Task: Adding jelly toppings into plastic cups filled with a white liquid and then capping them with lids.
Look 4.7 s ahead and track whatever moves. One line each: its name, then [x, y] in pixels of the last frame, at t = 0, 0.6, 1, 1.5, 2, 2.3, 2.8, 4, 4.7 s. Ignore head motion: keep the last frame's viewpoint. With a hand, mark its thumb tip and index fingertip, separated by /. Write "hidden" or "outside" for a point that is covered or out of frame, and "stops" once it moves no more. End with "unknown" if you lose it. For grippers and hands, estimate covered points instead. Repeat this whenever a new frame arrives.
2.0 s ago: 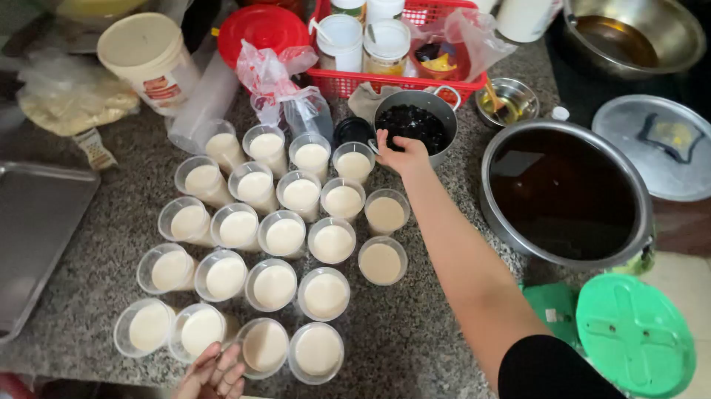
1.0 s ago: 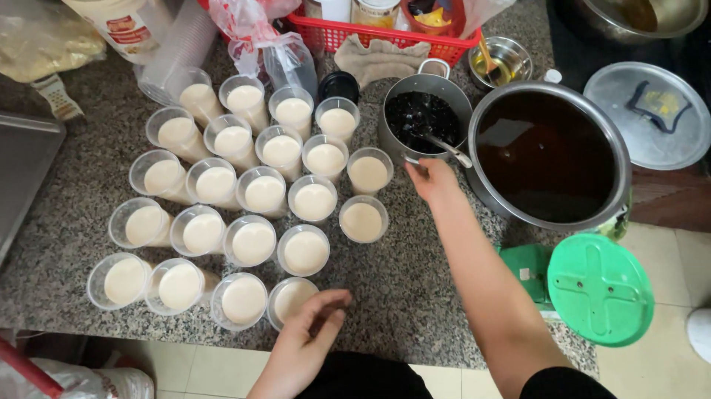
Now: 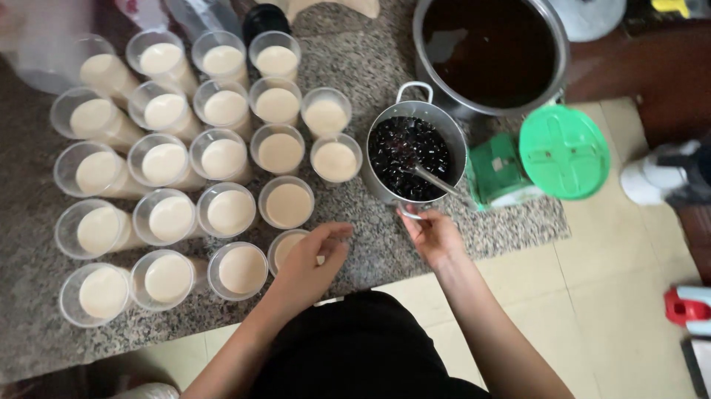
small metal pot of dark jelly: [414, 154] [424, 220] [424, 219] [428, 226] [426, 218] stops
large metal serving spoon: [433, 180] [439, 248] [443, 227] [428, 249] [458, 223] [431, 201] [460, 208] [452, 212] [447, 249]
left hand: [341, 247]/[352, 231] [380, 291]/[360, 256] [387, 273]/[361, 245] [420, 275]/[375, 233] [416, 270]/[376, 235] [419, 269]/[378, 235] [419, 271]/[375, 235] stops
right hand: [420, 214]/[420, 209] [462, 273]/[459, 274] [460, 258]/[455, 239] [451, 274]/[448, 262] [467, 242]/[454, 230] [440, 232]/[427, 230] [467, 233]/[458, 237] [469, 240]/[453, 240] [467, 260]/[467, 253]

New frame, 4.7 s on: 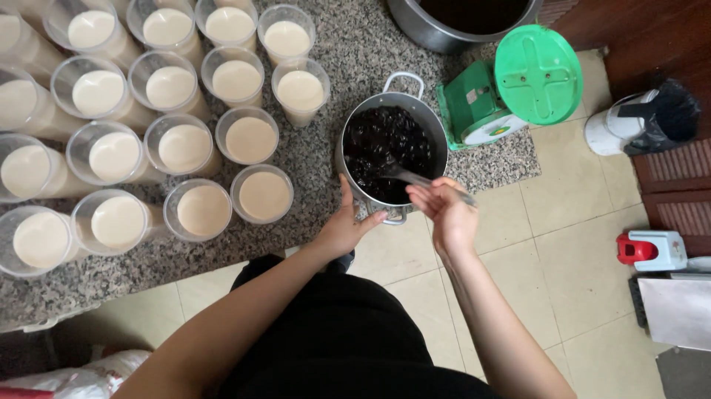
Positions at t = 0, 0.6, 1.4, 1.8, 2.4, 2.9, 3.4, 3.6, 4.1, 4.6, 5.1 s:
small metal pot of dark jelly: [393, 150] [387, 147] [367, 135] stops
large metal serving spoon: [416, 180] [418, 145] [396, 155] [400, 150] [406, 159] [361, 94] [304, 44] [305, 50] [394, 143] [390, 155] [391, 156]
left hand: [387, 210]/[345, 174] [377, 208]/[333, 175] [353, 191]/[327, 174] [349, 199]/[343, 193] [284, 151]/[287, 123] [243, 153]/[232, 112] [210, 172]/[206, 136] [221, 171]/[218, 131] [318, 136]/[285, 52] [311, 125]/[284, 44] [312, 130]/[290, 49]
right hand: [435, 189]/[435, 182] [439, 182]/[427, 180] [428, 177]/[434, 175] [414, 164]/[406, 162] [438, 185]/[446, 183] [403, 128]/[411, 124] [332, 74]/[322, 78] [323, 97]/[302, 93] [407, 173]/[397, 171] [422, 179]/[426, 176] [417, 175]/[421, 170]

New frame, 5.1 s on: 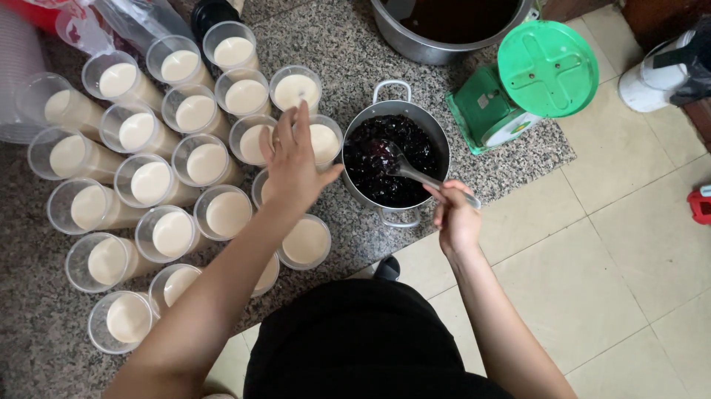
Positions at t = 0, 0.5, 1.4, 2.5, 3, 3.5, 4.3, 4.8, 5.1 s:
large metal serving spoon: [417, 175] [416, 161] [396, 149] [422, 176] [327, 97] [275, 44] [420, 146] [410, 169] [419, 169]
left hand: [337, 167]/[304, 102] [321, 182]/[279, 129] [301, 196]/[240, 151] [288, 201]/[238, 167] [270, 210]/[214, 179] [255, 218]/[200, 187] [284, 211]/[237, 173] [292, 210]/[248, 172] [294, 208]/[250, 172]
right hand: [446, 188]/[449, 182] [458, 181]/[466, 175] [430, 182]/[426, 180] [462, 196]/[470, 190] [373, 107]/[384, 94] [300, 52]/[291, 45] [441, 170]/[433, 165] [444, 185]/[450, 180] [453, 190]/[457, 186]

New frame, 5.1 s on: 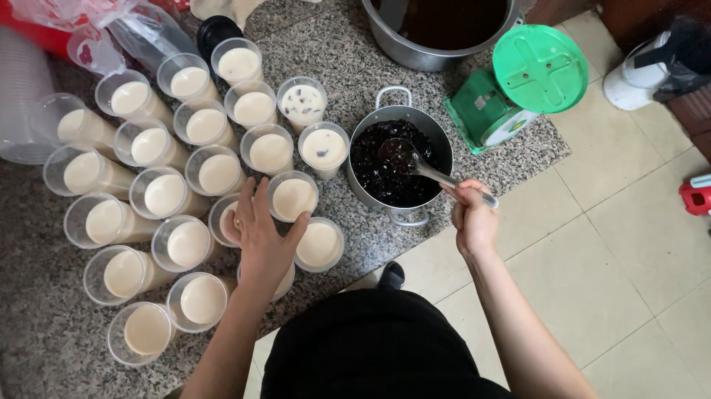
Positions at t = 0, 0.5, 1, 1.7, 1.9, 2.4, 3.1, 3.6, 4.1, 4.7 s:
large metal serving spoon: [428, 171] [429, 171] [353, 118] [302, 104] [392, 127] [417, 186] [424, 172] [321, 150] [315, 147] [415, 187]
left hand: [309, 213]/[265, 179] [307, 216]/[264, 184] [306, 224]/[257, 191] [301, 223]/[256, 188] [305, 223]/[260, 186] [308, 219]/[267, 184] [307, 224]/[265, 188] [307, 226]/[261, 192] [308, 225]/[264, 190] [308, 223]/[267, 187]
right hand: [462, 190]/[467, 186] [468, 189]/[474, 184] [397, 127]/[404, 117] [333, 133]/[323, 133] [431, 154]/[430, 147] [439, 193]/[440, 188] [469, 192]/[476, 184] [363, 156]/[366, 149] [344, 176]/[333, 177] [433, 193]/[429, 189]

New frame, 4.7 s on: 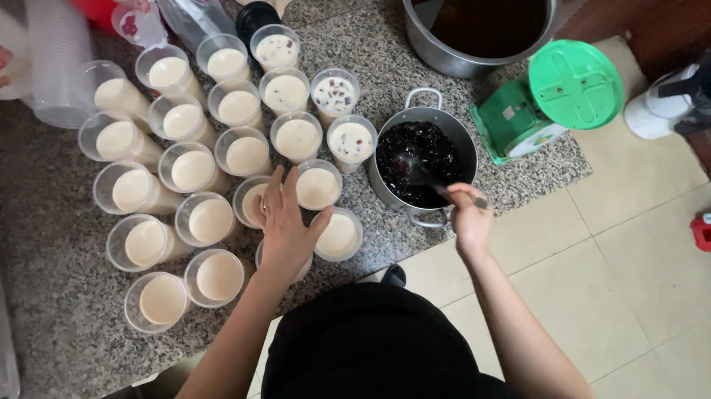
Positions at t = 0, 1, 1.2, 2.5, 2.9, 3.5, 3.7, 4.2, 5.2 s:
large metal serving spoon: [437, 186] [450, 181] [449, 177] [456, 164] [442, 172] [461, 169] [453, 184] [379, 230] [440, 158]
left hand: [331, 209]/[296, 169] [330, 209]/[292, 171] [331, 210]/[293, 172] [357, 249]/[302, 183] [362, 249]/[302, 193] [352, 256]/[292, 207] [345, 257]/[287, 205] [314, 280]/[252, 239] [248, 300]/[171, 295]
right hand: [454, 194]/[450, 189] [489, 202]/[496, 197] [494, 202]/[502, 196] [475, 182]/[470, 180] [465, 180]/[466, 175] [502, 183]/[508, 176] [503, 199]/[511, 193] [420, 246]/[420, 251] [465, 171]/[458, 171]

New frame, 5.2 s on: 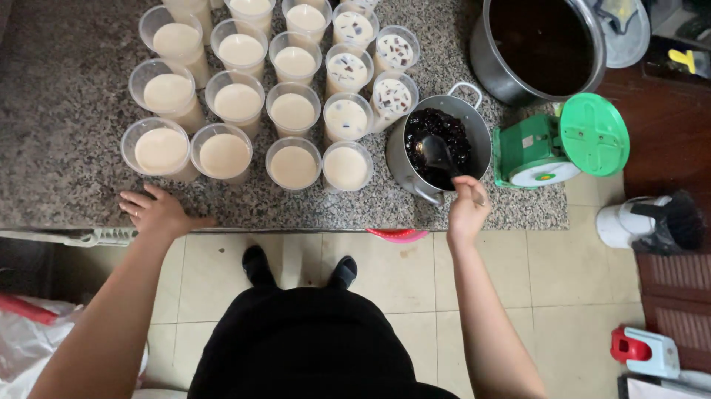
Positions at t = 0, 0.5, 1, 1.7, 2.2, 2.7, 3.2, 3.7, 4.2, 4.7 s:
large metal serving spoon: [444, 164] [446, 173] [461, 169] [345, 173] [320, 165] [460, 153] [441, 167] [463, 160] [379, 127] [306, 112]
right hand: [461, 184]/[455, 181] [477, 194]/[479, 188] [495, 195]/[499, 190] [389, 186]/[395, 180] [357, 210]/[343, 218] [482, 171]/[485, 167] [470, 183]/[473, 175] [500, 185]/[504, 179] [426, 144]/[436, 137] [341, 146]/[326, 148]

